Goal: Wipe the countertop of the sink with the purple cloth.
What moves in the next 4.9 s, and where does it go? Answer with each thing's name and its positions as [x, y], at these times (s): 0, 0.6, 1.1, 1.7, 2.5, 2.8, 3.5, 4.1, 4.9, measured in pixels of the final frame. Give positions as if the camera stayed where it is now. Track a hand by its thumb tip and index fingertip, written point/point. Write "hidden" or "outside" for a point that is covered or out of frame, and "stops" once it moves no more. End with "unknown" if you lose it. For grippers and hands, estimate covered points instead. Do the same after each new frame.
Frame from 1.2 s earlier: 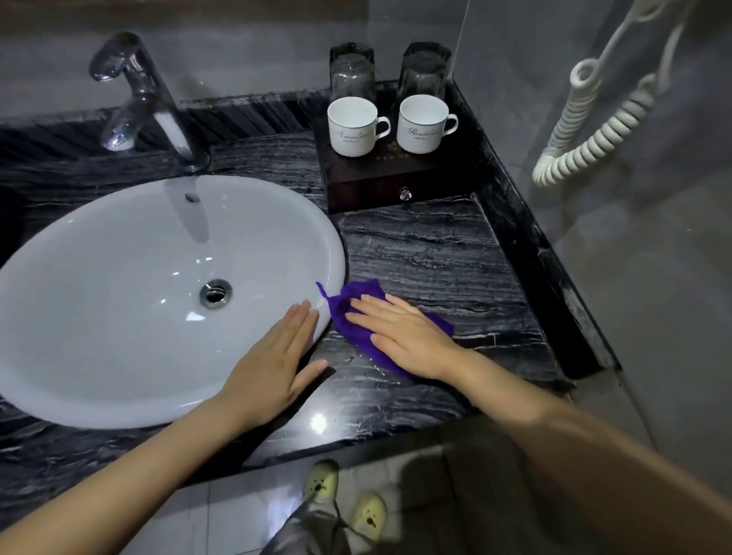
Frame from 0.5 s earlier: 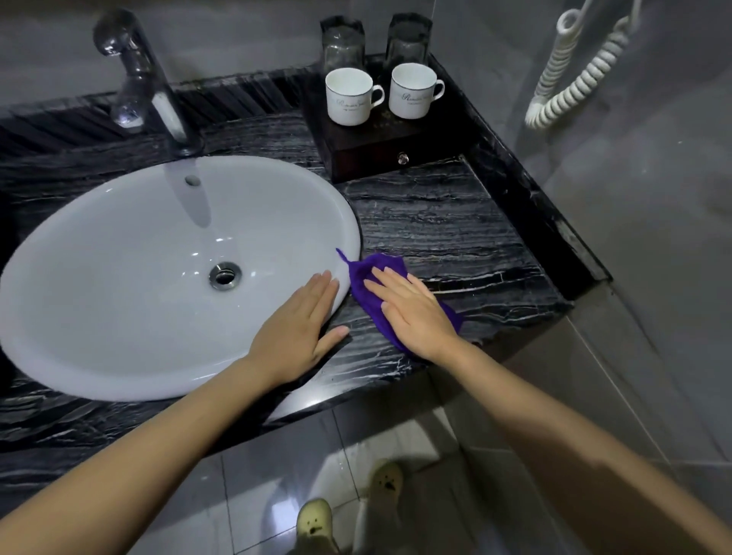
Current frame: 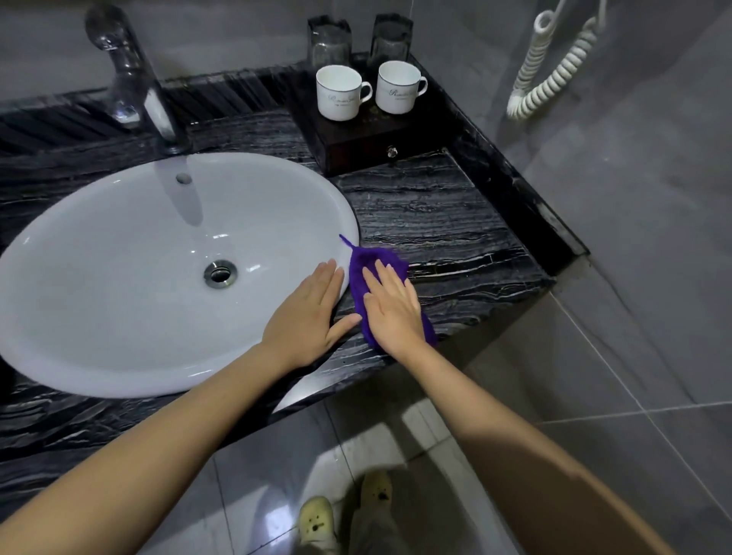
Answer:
purple cloth: [382, 292] [420, 288] [485, 251] [479, 246] [375, 291] [345, 308] [283, 358] [248, 400] [120, 428]
left hand: [360, 315]/[336, 268] [356, 319]/[347, 271] [356, 316]/[347, 274] [359, 317]/[346, 274] [313, 339]/[291, 296] [257, 360]/[237, 313] [183, 387]/[172, 340] [146, 402]/[144, 350] outside
right hand: [370, 290]/[366, 261] [418, 278]/[415, 255] [491, 237]/[489, 215] [479, 256]/[475, 228] [373, 301]/[376, 270] [335, 325]/[350, 296] [228, 384]/[287, 349] [223, 413]/[284, 346] [111, 426]/[153, 393]

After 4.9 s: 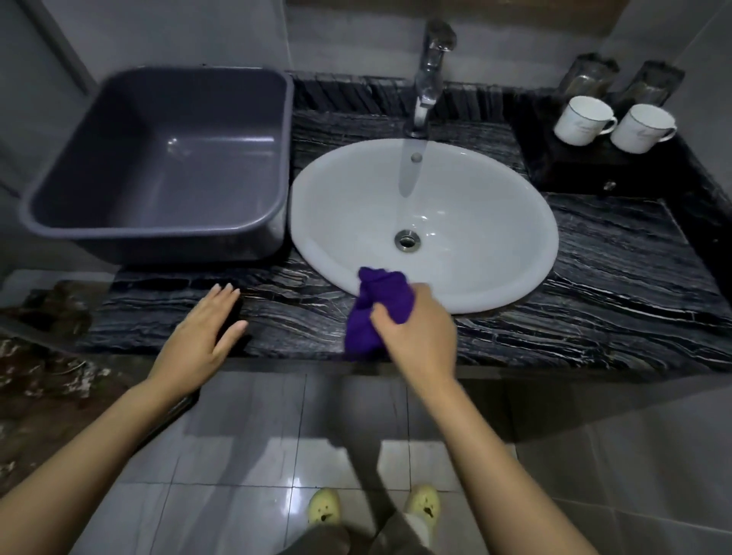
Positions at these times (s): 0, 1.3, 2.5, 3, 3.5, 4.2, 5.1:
purple cloth: [379, 307] [309, 300] [216, 324] [235, 307] [211, 245] [245, 320] [262, 305]
left hand: [247, 322]/[237, 289] [229, 336]/[204, 300] [211, 311]/[202, 296] [211, 308]/[207, 289] [164, 242]/[168, 226] [212, 352]/[212, 340] [205, 288]/[203, 278]
right hand: [380, 301]/[402, 294] [284, 323]/[309, 298] [229, 308]/[244, 291] [248, 283]/[247, 281] [246, 223]/[231, 214] [279, 325]/[273, 315] [301, 269]/[299, 252]

